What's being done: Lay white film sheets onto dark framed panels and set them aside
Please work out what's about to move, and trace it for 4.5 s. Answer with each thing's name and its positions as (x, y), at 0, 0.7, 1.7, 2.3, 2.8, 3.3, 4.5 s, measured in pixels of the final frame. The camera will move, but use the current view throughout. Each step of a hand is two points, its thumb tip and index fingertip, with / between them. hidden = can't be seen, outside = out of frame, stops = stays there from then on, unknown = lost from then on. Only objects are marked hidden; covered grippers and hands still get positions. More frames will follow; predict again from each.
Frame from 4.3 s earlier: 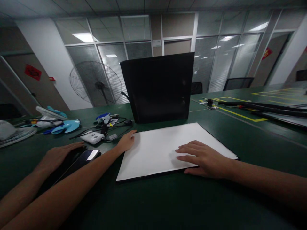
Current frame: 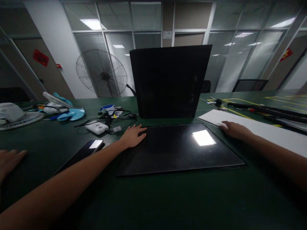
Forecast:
translucent white film sheet: (257, 130) (243, 142) (178, 148) (177, 149) (177, 149) hidden hidden
translucent white film sheet: hidden (254, 127) (264, 132) (269, 131) (213, 149) (188, 146) (180, 147)
left hand: (145, 134)/(146, 128) (140, 126)/(141, 126) (143, 130)/(141, 127) (145, 132)/(145, 129) (143, 127)/(147, 129) (141, 135)/(143, 126) (142, 134)/(143, 128)
right hand: (217, 126)/(222, 124) (204, 138)/(203, 138) (224, 128)/(227, 125) (230, 115)/(233, 117) (193, 176)/(180, 165) (198, 177)/(180, 151) (202, 167)/(185, 147)

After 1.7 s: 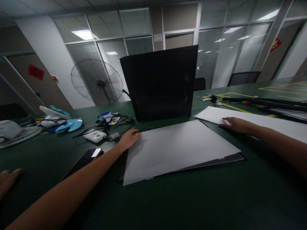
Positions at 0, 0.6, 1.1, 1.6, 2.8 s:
translucent white film sheet: (257, 124) (259, 123) (203, 148) (181, 147) (174, 148)
right hand: (220, 124)/(222, 120) (223, 111)/(226, 112) (190, 175)/(178, 165) (195, 176)/(176, 152) (199, 166)/(181, 147)

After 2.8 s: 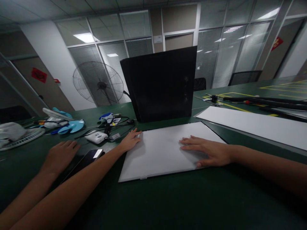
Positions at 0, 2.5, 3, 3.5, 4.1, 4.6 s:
opaque white sheet: (257, 125) (181, 147) (177, 148) stops
glossy clear film sheet: hidden (259, 126) (260, 125) (261, 126) (257, 127) (208, 142)
right hand: (198, 166)/(181, 148) (204, 129)/(201, 120) (222, 126)/(224, 124) (222, 127)/(223, 123) (224, 122)/(223, 113) (198, 144)/(182, 135)

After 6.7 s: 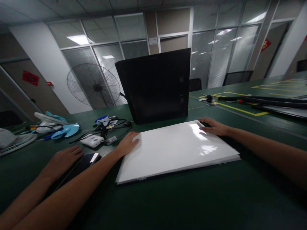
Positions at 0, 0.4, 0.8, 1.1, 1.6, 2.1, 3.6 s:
glossy clear film sheet: (174, 149) (173, 149) (174, 149) (174, 149) (175, 149) (173, 150) (178, 127)
left hand: (138, 139)/(141, 134) (138, 139)/(139, 134) (138, 139)/(139, 134) (138, 139)/(138, 134) (138, 139)/(139, 134) (138, 139)/(139, 134) (111, 143)/(117, 143)
right hand: (199, 129)/(197, 121) (198, 129)/(197, 120) (197, 128)/(196, 119) (198, 127)/(197, 120) (199, 127)/(198, 121) (195, 135)/(189, 125) (206, 134)/(198, 132)

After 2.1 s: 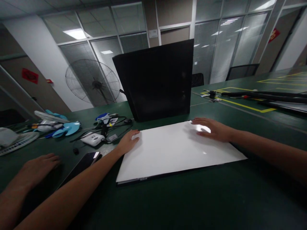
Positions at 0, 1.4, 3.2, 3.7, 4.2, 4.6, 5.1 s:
dark framed panel: hidden (178, 140) (242, 114) (227, 127) (197, 152) (175, 156) (175, 156)
glossy clear film sheet: (175, 149) (180, 128) hidden hidden (254, 122) (244, 117) (240, 118)
left hand: (138, 138)/(140, 133) (110, 142)/(117, 142) (137, 138)/(135, 129) (137, 138)/(135, 130) (130, 130)/(132, 130) (137, 137)/(140, 134) (136, 137)/(139, 134)
right hand: (198, 134)/(191, 124) (210, 134)/(202, 132) (253, 102)/(260, 95) unknown

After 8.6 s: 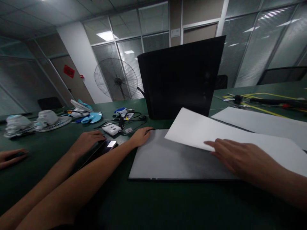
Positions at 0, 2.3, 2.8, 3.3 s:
translucent white film sheet: (264, 125) (281, 126) (263, 127) (202, 159)
opaque white sheet: (230, 139) (195, 153) stops
left hand: (143, 134)/(145, 132) (152, 134)/(152, 132) (152, 135)/(155, 132) (154, 133)/(155, 127)
right hand: (221, 156)/(208, 147) (265, 128)/(266, 132) (242, 125)/(240, 124) (218, 208)/(191, 169)

